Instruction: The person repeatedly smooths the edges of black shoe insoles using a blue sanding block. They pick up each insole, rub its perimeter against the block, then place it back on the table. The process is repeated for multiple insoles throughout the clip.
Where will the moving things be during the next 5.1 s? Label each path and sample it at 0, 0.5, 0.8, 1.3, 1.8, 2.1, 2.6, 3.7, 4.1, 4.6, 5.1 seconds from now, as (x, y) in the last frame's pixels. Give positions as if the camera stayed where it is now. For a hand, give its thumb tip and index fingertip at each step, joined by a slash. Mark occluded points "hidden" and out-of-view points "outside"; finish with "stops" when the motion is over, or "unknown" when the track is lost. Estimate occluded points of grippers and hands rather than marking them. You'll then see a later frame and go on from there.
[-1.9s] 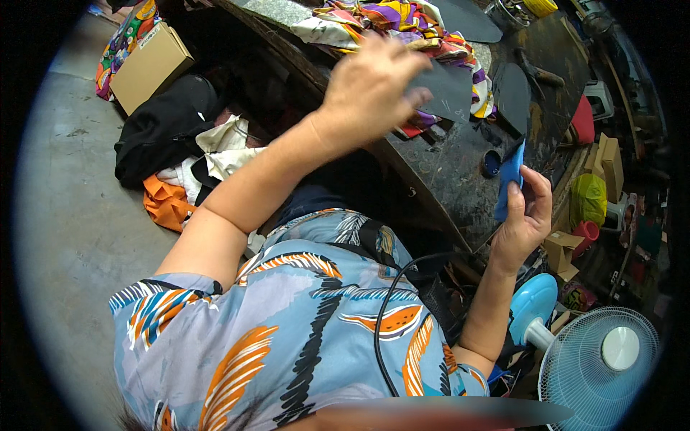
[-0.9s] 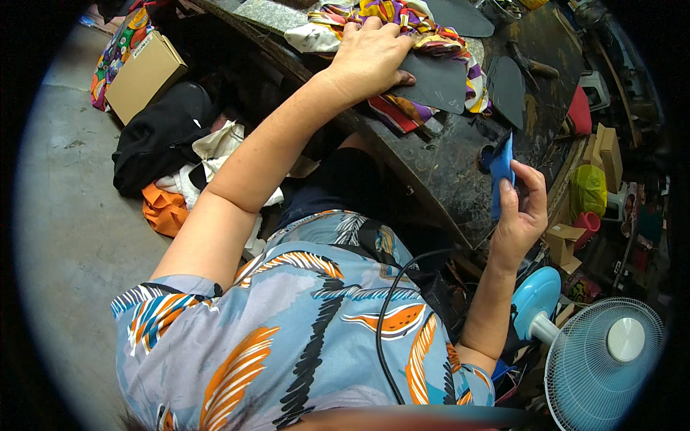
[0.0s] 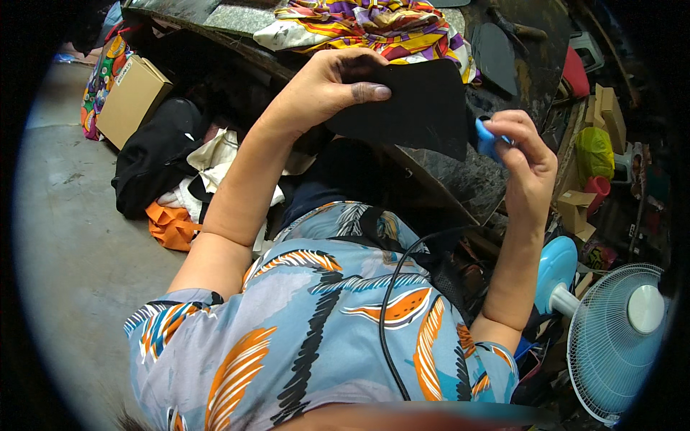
blue sanding block with a black-stained tip: (488, 139) (478, 154) (489, 139) (456, 145) (452, 143) (489, 116) (475, 151) (431, 29) (434, 30) (439, 27) (435, 33)
black insole with yellow underside: (408, 106) (400, 107) (404, 112) (412, 115) (411, 114) (416, 123) (412, 118) (350, 64) (355, 32) (372, 46) hidden
left hand: (388, 100)/(391, 73) (385, 95)/(383, 76) (389, 103)/(386, 82) (398, 110)/(400, 103) (402, 108)/(408, 111) (404, 120)/(411, 118) (394, 112)/(394, 102) (328, 79)/(354, 72) (339, 32)/(326, 14) (345, 48)/(355, 32) unknown
right hand: (500, 147)/(488, 127) (495, 170)/(482, 147) (503, 158)/(494, 136) (460, 162)/(462, 141) (454, 164)/(453, 148) (488, 135)/(492, 112) (491, 165)/(487, 143) (438, 13)/(440, 3) (443, 14)/(446, 3) stops

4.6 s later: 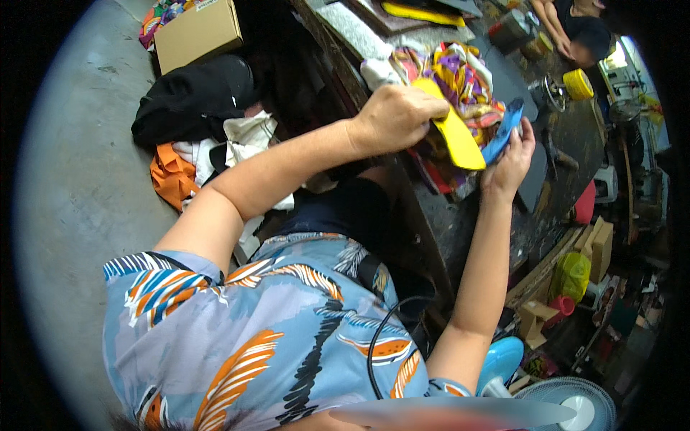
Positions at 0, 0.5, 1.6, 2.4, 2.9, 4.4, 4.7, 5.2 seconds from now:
blue sanding block with a black-stained tip: (503, 131) (498, 135) (504, 138) (500, 136) (499, 136) (499, 135) (509, 143) (532, 246)
black insole with yellow underside: (508, 80) (508, 80) (508, 80) (461, 93) (458, 93) (457, 92) (460, 89) (449, 227)
left hand: (430, 115)/(447, 108) outside (496, 7)/(497, 4) (450, 97)/(449, 79) (448, 95)/(449, 79) (446, 96)/(443, 75) (446, 88)/(449, 73) (446, 217)/(453, 199)
right hand: (515, 128)/(523, 118) (513, 128)/(523, 118) (519, 133)/(528, 126) (516, 131)/(526, 124) (516, 133)/(524, 123) (517, 134)/(524, 125) (529, 139)/(532, 128) (541, 243)/(542, 227)

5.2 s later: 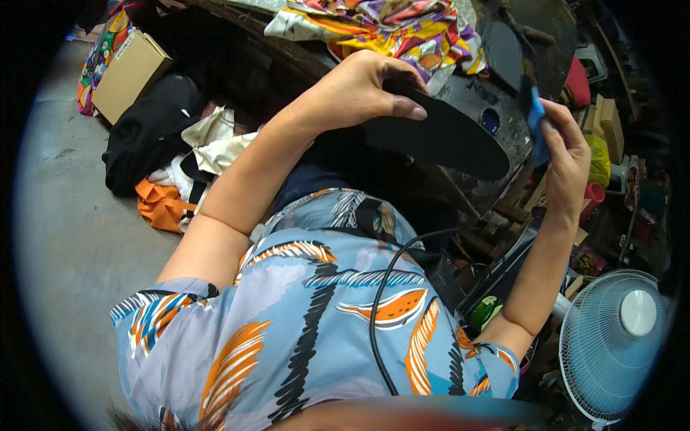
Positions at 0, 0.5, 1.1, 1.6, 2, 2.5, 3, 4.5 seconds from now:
blue sanding block with a black-stained tip: (537, 125) (477, 136) (510, 161) (494, 139) (502, 170) (499, 174) (509, 156) (509, 122)
black insole with yellow underside: (437, 134) (432, 154) (414, 133) (417, 148) (416, 133) (411, 117) (418, 111) (443, 101)
left hand: (422, 120)/(422, 99) (419, 133)/(423, 113) (399, 109)/(403, 94) (407, 127)/(411, 109) (395, 107)/(398, 92) (387, 92)/(386, 80) (389, 85)/(389, 75) (414, 90)/(418, 92)
right hand: (545, 118)/(538, 101) (499, 138)/(481, 128) (533, 166)/(516, 154) (511, 148)/(496, 132) (519, 176)/(504, 164) (506, 183)/(504, 161) (513, 169)/(514, 146) (501, 130)/(511, 113)

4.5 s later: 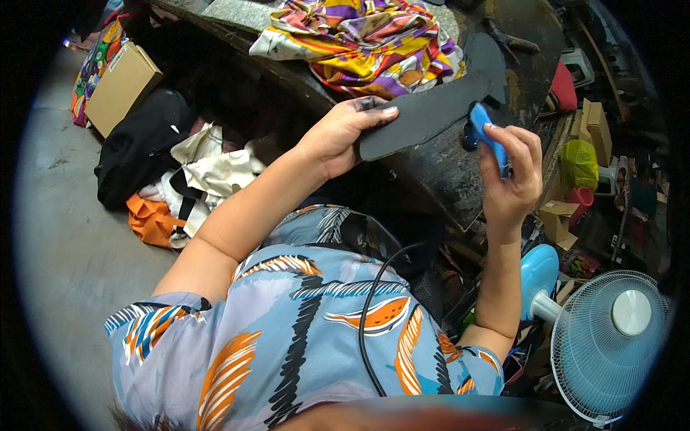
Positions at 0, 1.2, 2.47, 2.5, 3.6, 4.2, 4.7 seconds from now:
blue sanding block with a black-stained tip: (488, 136) (439, 54) (447, 128) (449, 128) (449, 158) (432, 139) (427, 138)
black insole with yellow underside: (425, 115) (341, 70) (390, 94) (391, 94) (368, 101) (375, 93) (381, 87)
left hand: (394, 107)/(399, 109) (301, 60)/(309, 39) (367, 101)/(367, 69) (366, 101)/(368, 71) (359, 108)/(360, 87) (367, 98)/(368, 91) (373, 97)/(375, 90)
right hand: (480, 144)/(489, 127) (445, 40)/(448, 24) (450, 121)/(474, 76) (455, 121)/(479, 77) (468, 167)/(453, 149) (433, 163)/(435, 136) (431, 155)/(426, 135)

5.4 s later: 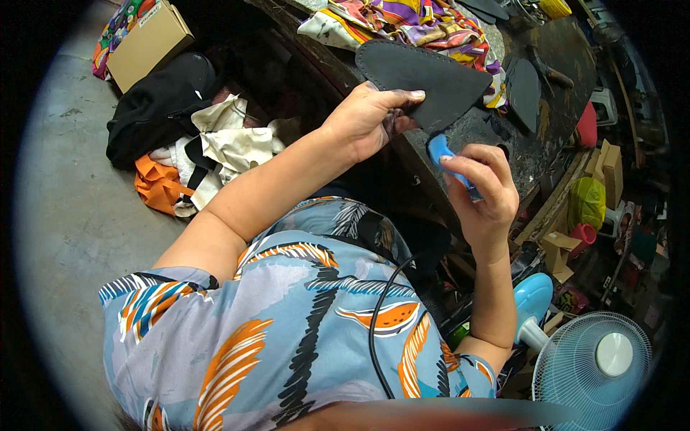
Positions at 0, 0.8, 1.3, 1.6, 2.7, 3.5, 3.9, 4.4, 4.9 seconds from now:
blue sanding block with a black-stained tip: (446, 161) (481, 137) (489, 137) (481, 161) (461, 155) (508, 126) (471, 35) (471, 42) (469, 43)
black insole with yellow underside: (429, 83) (426, 112) (408, 139) (407, 121) (429, 118) (420, 110) (399, 44) (390, 58) hidden
left hand: (418, 90)/(422, 85) (393, 85)/(395, 44) (407, 121)/(407, 108) (400, 101)/(400, 94) (415, 105)/(418, 104) (406, 97)/(406, 82) (403, 65)/(413, 52) (378, 34)/(375, 24) unknown
right hand: (450, 174)/(449, 158) (483, 139)/(497, 112) (495, 134)/(491, 113) (488, 161)/(480, 144) (465, 172)/(464, 154) (517, 127)/(525, 102) (484, 18)/(497, 11) (484, 27)/(497, 20) (483, 27)/(494, 18)

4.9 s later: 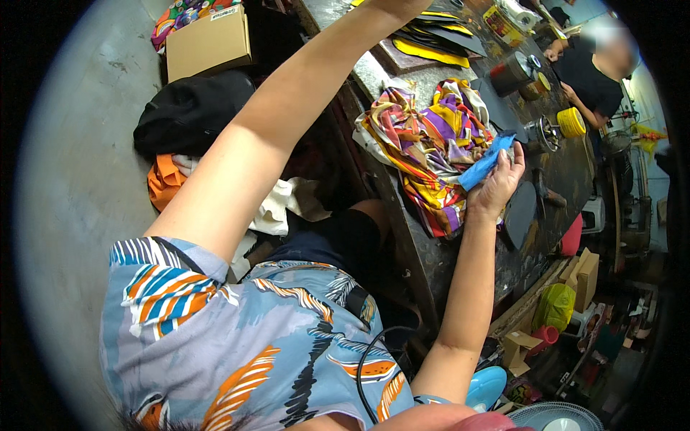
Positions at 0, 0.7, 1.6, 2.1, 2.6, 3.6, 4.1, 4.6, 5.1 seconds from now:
blue sanding block with a black-stained tip: (486, 162) (487, 162) (490, 163) (491, 165) (504, 159) (443, 313) (437, 323) (460, 314) (474, 297)
black insole with yellow underside: (500, 110) (500, 110) (509, 119) (515, 100) (460, 162) (417, 272) (423, 259) (430, 247) (439, 239)
left hand: outside (478, 83)/(482, 57) (498, 101)/(487, 75) (505, 90)/(498, 73) (451, 118)/(455, 107) (429, 236)/(438, 224) (431, 226)/(439, 207) (434, 211)/(439, 193) (428, 267)/(436, 236)
right hand: (502, 151)/(515, 142) (505, 152)/(519, 148) (508, 155)/(521, 152) (510, 156)/(521, 152) (516, 153)/(519, 144) (443, 322)/(455, 293) (441, 323)/(446, 299) (465, 322)/(480, 292) (478, 306)/(499, 278)

